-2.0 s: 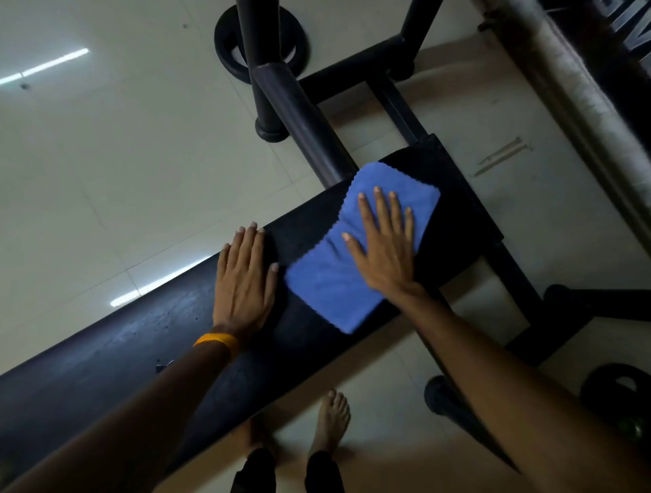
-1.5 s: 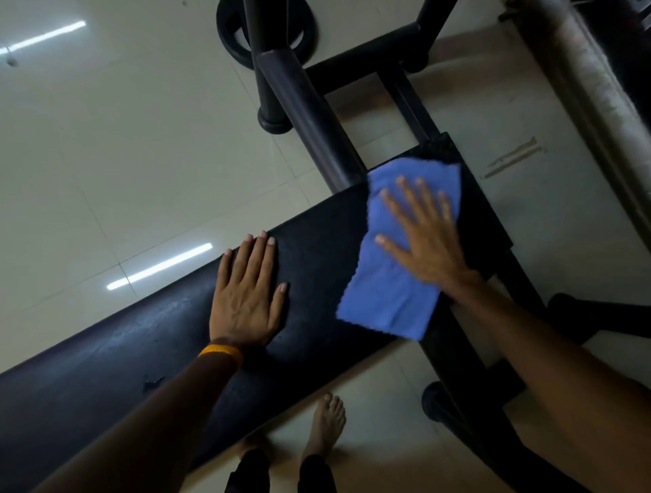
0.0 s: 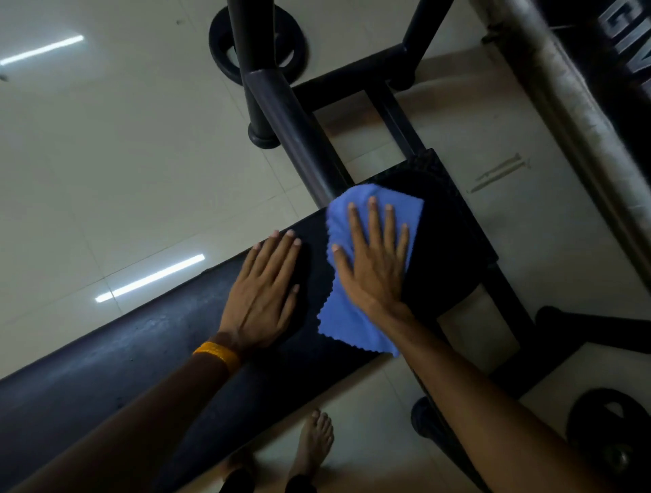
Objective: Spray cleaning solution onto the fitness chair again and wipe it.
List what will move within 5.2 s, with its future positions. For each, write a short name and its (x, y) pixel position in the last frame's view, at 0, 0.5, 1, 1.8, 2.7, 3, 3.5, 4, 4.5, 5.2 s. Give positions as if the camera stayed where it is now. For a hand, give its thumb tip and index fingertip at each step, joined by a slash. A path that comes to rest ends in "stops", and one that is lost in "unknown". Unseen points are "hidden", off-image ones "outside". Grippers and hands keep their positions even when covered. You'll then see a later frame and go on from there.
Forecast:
blue cleaning cloth: (366, 266) (356, 270) (384, 296) (406, 270) (404, 248) (363, 302) (338, 321) (274, 339) (309, 316) (295, 318)
left hand: (296, 283)/(291, 243) (304, 279)/(300, 238) (306, 278)/(301, 238) (304, 279)/(302, 237) (307, 277)/(303, 236) (307, 278)/(301, 237) (248, 320)/(223, 282) (220, 348)/(186, 312) stops
right hand: (337, 245)/(355, 206) (332, 269)/(339, 226) (358, 300)/(390, 266) (422, 241)/(457, 234) (404, 213)/(430, 191) (345, 312)/(357, 269) (310, 335)/(321, 292) (267, 348)/(251, 308) (301, 310)/(294, 269) (262, 321)/(276, 279)

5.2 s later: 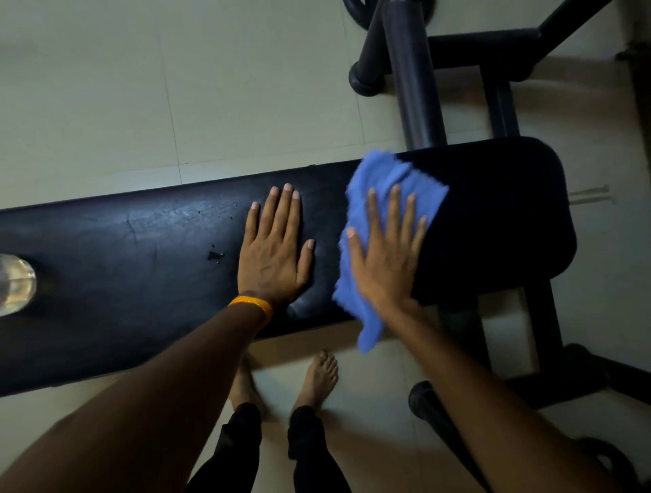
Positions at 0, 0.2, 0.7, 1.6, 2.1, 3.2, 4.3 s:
blue cleaning cloth: (384, 236) (352, 250) (328, 252) (299, 248) (280, 252) (296, 213) (244, 259)
left hand: (308, 238)/(291, 193) (308, 235)/(289, 195) (189, 254)/(152, 214) (187, 256)/(151, 215) (185, 256)/(150, 215) (185, 257)/(153, 216) (123, 277)/(103, 241)
right hand: (354, 227)/(378, 194) (337, 253)/(346, 213) (318, 231)/(323, 190) (291, 221)/(293, 183) (243, 271)/(248, 227) (272, 204)/(282, 170) (209, 282)/(217, 241)

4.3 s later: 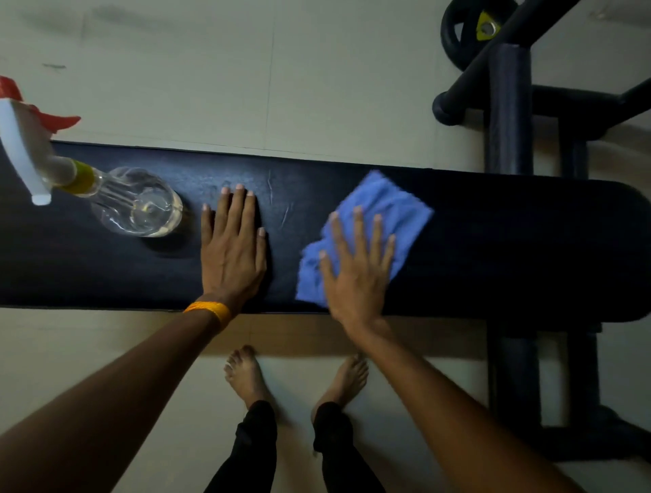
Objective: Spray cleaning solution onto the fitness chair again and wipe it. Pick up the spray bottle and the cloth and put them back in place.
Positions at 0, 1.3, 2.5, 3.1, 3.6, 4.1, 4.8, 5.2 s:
blue cleaning cloth: (362, 236) (500, 209) (277, 233) (343, 204) (322, 198) (294, 208) (244, 191) (226, 206)
left hand: (257, 228)/(245, 193) (389, 224)/(382, 186) (210, 268)/(206, 230) (207, 266)/(204, 230) (195, 278)/(196, 241) (113, 255)/(89, 234) (100, 144)/(69, 124) (88, 148)/(57, 95)
right hand: (326, 250)/(341, 215) (482, 202)/(502, 185) (262, 267)/(255, 232) (318, 212)/(340, 178) (300, 200)/(320, 172) (289, 229)/(285, 196) (232, 197)/(252, 171) (222, 207)/(241, 204)

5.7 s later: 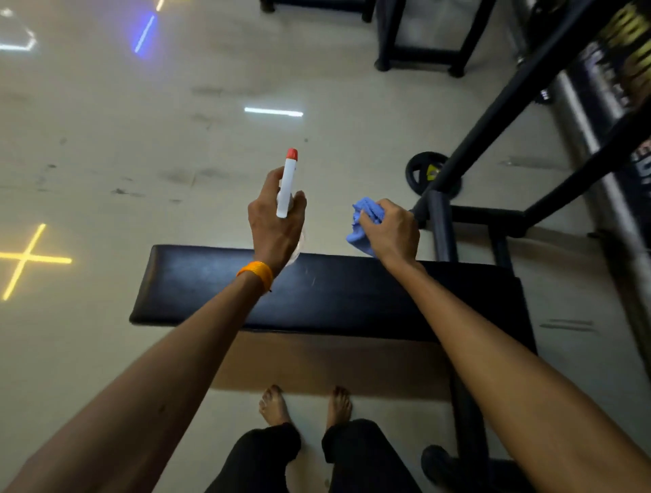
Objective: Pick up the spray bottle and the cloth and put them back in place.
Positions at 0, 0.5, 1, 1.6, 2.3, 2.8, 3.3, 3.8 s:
blue cleaning cloth: (365, 224) (509, 198) (602, 323) outside hidden hidden outside outside
clear spray bottle with white and red trigger head: (288, 217) (395, 166) (456, 202) outside outside hidden outside outside
left hand: (299, 193)/(290, 173) (435, 123)/(435, 92) (526, 163)/(552, 128) outside unknown
right hand: (366, 214)/(375, 224) (520, 173)/(528, 192) (645, 292)/(640, 326) outside unknown

